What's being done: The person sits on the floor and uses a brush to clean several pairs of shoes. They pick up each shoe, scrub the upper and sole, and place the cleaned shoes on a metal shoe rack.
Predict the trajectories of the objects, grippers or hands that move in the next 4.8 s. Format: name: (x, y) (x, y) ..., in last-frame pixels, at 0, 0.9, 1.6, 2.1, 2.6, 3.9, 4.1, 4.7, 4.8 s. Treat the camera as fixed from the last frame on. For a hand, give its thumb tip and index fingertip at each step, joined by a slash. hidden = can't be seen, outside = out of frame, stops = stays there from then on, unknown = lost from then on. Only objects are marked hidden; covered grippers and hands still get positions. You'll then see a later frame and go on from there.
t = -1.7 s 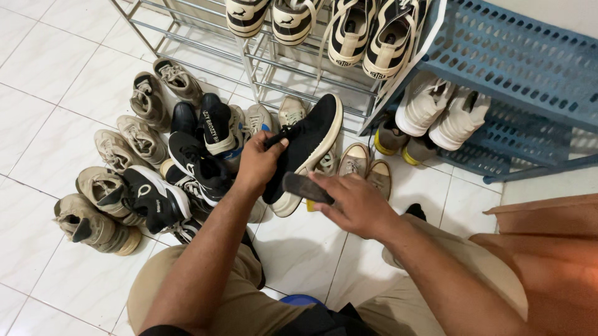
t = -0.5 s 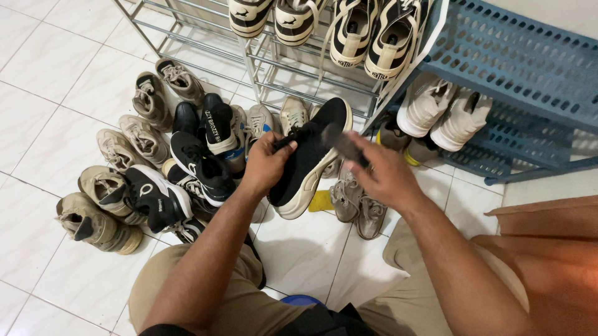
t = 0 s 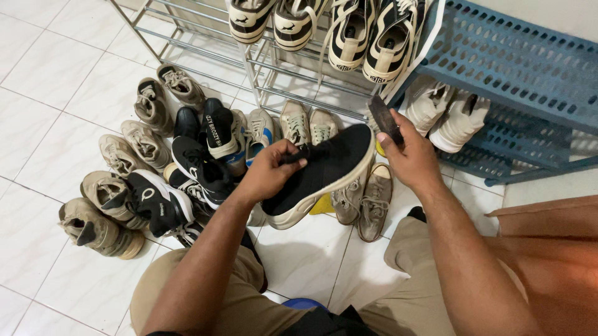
black knit sneaker with cream sole: (322, 173) (302, 149) (311, 153) (301, 143) (309, 156) (298, 155) (300, 156) (319, 171) (321, 172)
dark shoe brush: (386, 121) (323, 172) (340, 155) (314, 193) (349, 145) (332, 184) (334, 182) (352, 178) (353, 178)
left hand: (305, 164)/(298, 161) (281, 140)/(277, 145) (292, 144)/(288, 146) (281, 135)/(281, 140) (291, 142)/(291, 145) (288, 145)/(291, 152) (291, 148)/(294, 155) (306, 165)/(292, 158) (310, 171)/(299, 145)
right hand: (378, 137)/(392, 111) (324, 191)/(326, 155) (345, 172)/(348, 139) (323, 207)/(314, 175) (347, 164)/(353, 133) (333, 193)/(338, 172) (337, 182)/(341, 169) (349, 179)/(352, 163) (350, 181)/(353, 165)

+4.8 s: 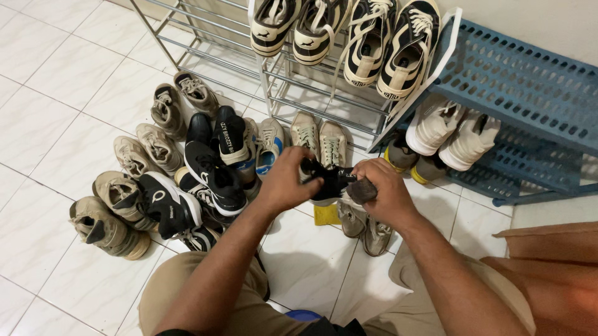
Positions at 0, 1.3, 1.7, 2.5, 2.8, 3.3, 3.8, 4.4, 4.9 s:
black knit sneaker with cream sole: (331, 183) (318, 182) (313, 179) (310, 177) (310, 176) (319, 167) (310, 179) stops
dark shoe brush: (362, 191) (383, 151) (337, 169) (346, 159) (351, 158) (325, 187) (346, 169) (332, 183) (358, 158)
left hand: (319, 182)/(310, 156) (309, 160)/(307, 163) (305, 154)/(304, 159) stops
right hand: (358, 194)/(362, 178) (380, 164)/(392, 148) (344, 186)/(333, 162) (351, 182)/(351, 147) (354, 179)/(353, 149) (332, 206)/(323, 173) (348, 188)/(350, 158) (336, 203)/(335, 172) (358, 177)/(367, 153)

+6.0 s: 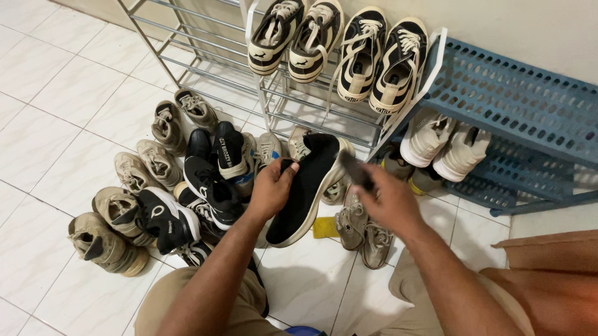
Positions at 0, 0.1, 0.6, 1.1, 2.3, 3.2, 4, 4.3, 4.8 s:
black knit sneaker with cream sole: (306, 189) (305, 189) (311, 189) (313, 187) (319, 191) (349, 170) (310, 143) (306, 144) (299, 139)
dark shoe brush: (355, 171) (337, 186) (372, 159) (374, 166) (369, 181) (374, 167) (336, 162) (345, 158) (368, 148)
left hand: (297, 165)/(298, 166) (297, 167)/(297, 168) (298, 171)/(298, 168) (304, 176)/(305, 170) (314, 192)/(316, 185) (354, 218)/(330, 171) (290, 160)/(274, 149) (286, 163)/(269, 152) (270, 156)/(261, 153)
right hand: (353, 189)/(361, 165) (342, 205)/(346, 178) (371, 178)/(379, 156) (370, 177)/(377, 154) (352, 198)/(358, 172) (353, 167)/(360, 164) (330, 181)/(351, 140) (339, 175)/(360, 141) (356, 154)/(380, 128)

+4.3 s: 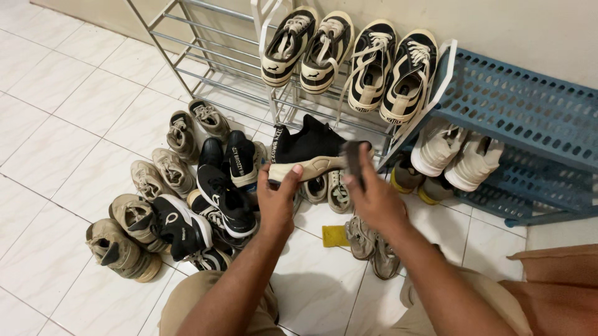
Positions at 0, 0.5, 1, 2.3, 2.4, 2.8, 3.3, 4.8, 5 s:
black knit sneaker with cream sole: (315, 149) (307, 145) (317, 149) (314, 155) (312, 157) (314, 162) (329, 165) (320, 169) (319, 161)
dark shoe brush: (353, 163) (376, 153) (345, 170) (351, 165) (347, 167) (337, 175) (325, 184) (352, 168) (357, 170)
left hand: (295, 168)/(278, 158) (280, 162)/(271, 159) (289, 171)/(277, 159) (309, 176)/(281, 146) (312, 178)/(283, 147) (322, 189)/(292, 156) (327, 201)/(305, 160) (330, 193)/(296, 158) (313, 176)/(281, 155)
right hand: (347, 180)/(368, 146) (365, 159)/(388, 133) (341, 187)/(356, 150) (348, 179)/(356, 154) (346, 183)/(352, 154) (342, 194)/(345, 159) (332, 204)/(329, 172) (353, 185)/(361, 154) (354, 184)/(363, 153)

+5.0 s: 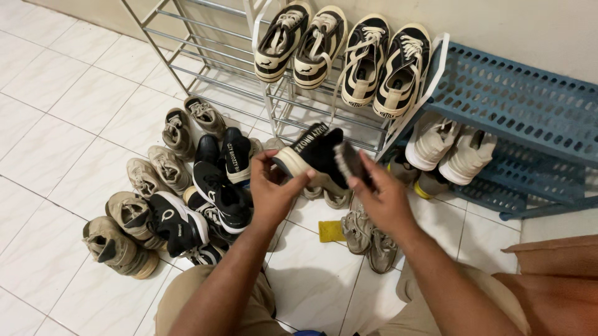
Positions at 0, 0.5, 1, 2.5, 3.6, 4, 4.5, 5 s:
black knit sneaker with cream sole: (315, 157) (300, 143) (301, 143) (303, 198) (339, 149) (345, 154) (341, 148) (344, 152)
dark shoe brush: (352, 165) (351, 165) (382, 158) (351, 183) (387, 170) (382, 170) (343, 178) (345, 176)
left hand: (309, 172)/(278, 151) (269, 155)/(255, 150) (247, 153)/(253, 147) (251, 148)/(278, 144) (357, 216)/(333, 179) (340, 201)/(334, 178) (308, 182)/(310, 170) (301, 186)/(306, 173)
right hand: (350, 179)/(358, 149) (347, 179)/(359, 153) (391, 155)/(379, 161) (334, 204)/(327, 190) (359, 173)/(359, 171) (355, 173)/(357, 180) (341, 190)/(348, 170) (352, 198)/(351, 160)

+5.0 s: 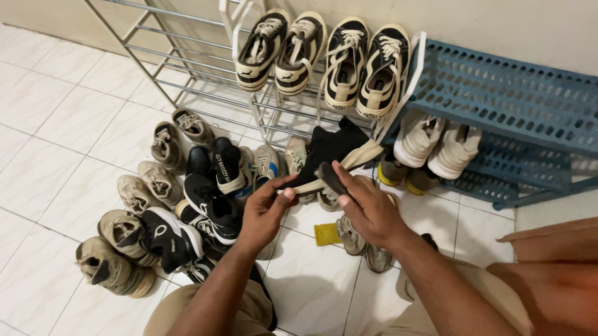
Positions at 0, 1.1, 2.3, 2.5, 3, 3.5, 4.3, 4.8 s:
black knit sneaker with cream sole: (332, 156) (324, 169) (329, 183) (338, 178) (346, 154) (358, 141) stops
dark shoe brush: (333, 180) (372, 165) (406, 163) (391, 169) (365, 171) (358, 165) (362, 169) (358, 170)
left hand: (291, 192)/(295, 179) (279, 194)/(284, 184) (265, 180)/(269, 166) (288, 187)/(282, 169) (341, 188)/(339, 181) (342, 176)/(347, 165) (345, 151)/(352, 144) (346, 147)/(342, 143)
right hand: (342, 201)/(338, 163) (376, 182)/(385, 162) (378, 178)/(385, 164) (370, 181)/(380, 169) (352, 175)/(364, 170) (356, 170)/(364, 162) (355, 177)/(372, 154) (353, 179)/(364, 164)

